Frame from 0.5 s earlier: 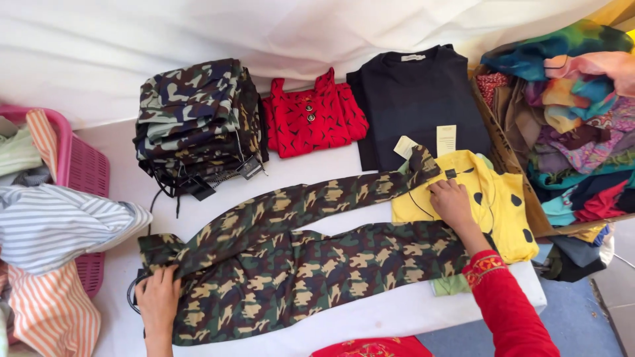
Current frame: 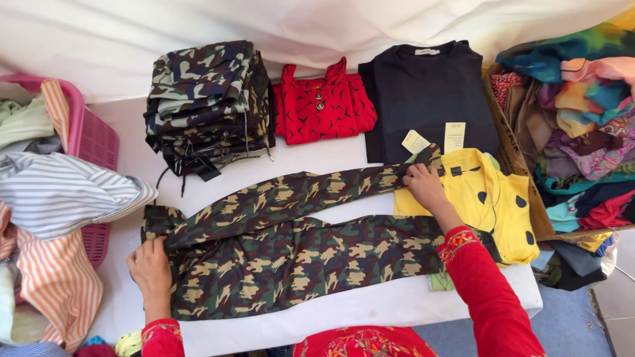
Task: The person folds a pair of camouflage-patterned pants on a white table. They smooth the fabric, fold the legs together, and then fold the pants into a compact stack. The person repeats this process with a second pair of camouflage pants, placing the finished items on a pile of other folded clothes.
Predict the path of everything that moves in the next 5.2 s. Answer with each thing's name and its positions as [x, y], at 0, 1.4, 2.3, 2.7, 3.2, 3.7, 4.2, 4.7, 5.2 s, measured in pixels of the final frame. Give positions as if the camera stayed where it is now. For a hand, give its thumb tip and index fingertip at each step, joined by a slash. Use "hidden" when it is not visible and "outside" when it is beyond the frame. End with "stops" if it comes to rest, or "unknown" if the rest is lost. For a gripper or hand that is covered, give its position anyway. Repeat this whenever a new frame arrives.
camouflage pants: [298, 248] [313, 264] [282, 237] [282, 236] [281, 241] [282, 238] [289, 241] [291, 243] [316, 238]
left hand: [160, 252]/[161, 238] [205, 252]/[193, 246] [253, 268]/[231, 252] [375, 235]/[359, 209] [339, 208]/[324, 212] [438, 201]/[435, 195] [416, 251]/[417, 235] [231, 282]/[209, 278] [178, 295]/[166, 310]
right hand: [412, 183]/[408, 180] [394, 244]/[394, 214] [433, 228]/[431, 202] [408, 211]/[403, 199] [439, 231]/[447, 208] [472, 210]/[465, 207] [460, 217]/[468, 203] [450, 213]/[466, 206] [480, 208]/[478, 201]

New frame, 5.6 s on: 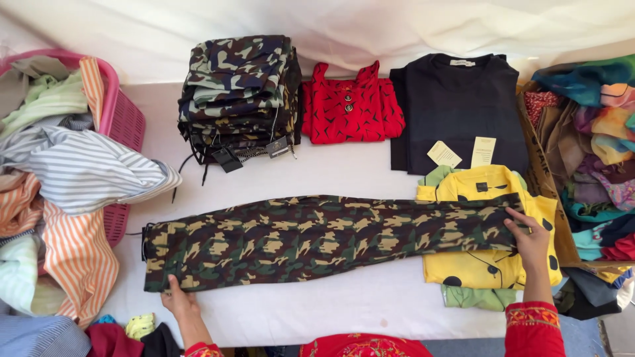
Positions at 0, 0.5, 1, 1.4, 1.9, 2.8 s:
camouflage pants: [330, 238] [321, 234] [318, 229] [316, 234] [323, 232] [327, 228]
left hand: [170, 274]/[163, 273] [279, 202]/[276, 196] [310, 212]/[303, 188] [312, 242]/[299, 217] [180, 283]/[158, 300] [275, 249]/[252, 232]
right hand: [502, 221]/[506, 208] [491, 222]/[497, 210] [489, 222]/[494, 211] [490, 223]/[495, 211] [489, 224]/[494, 213] [497, 223]/[501, 211]

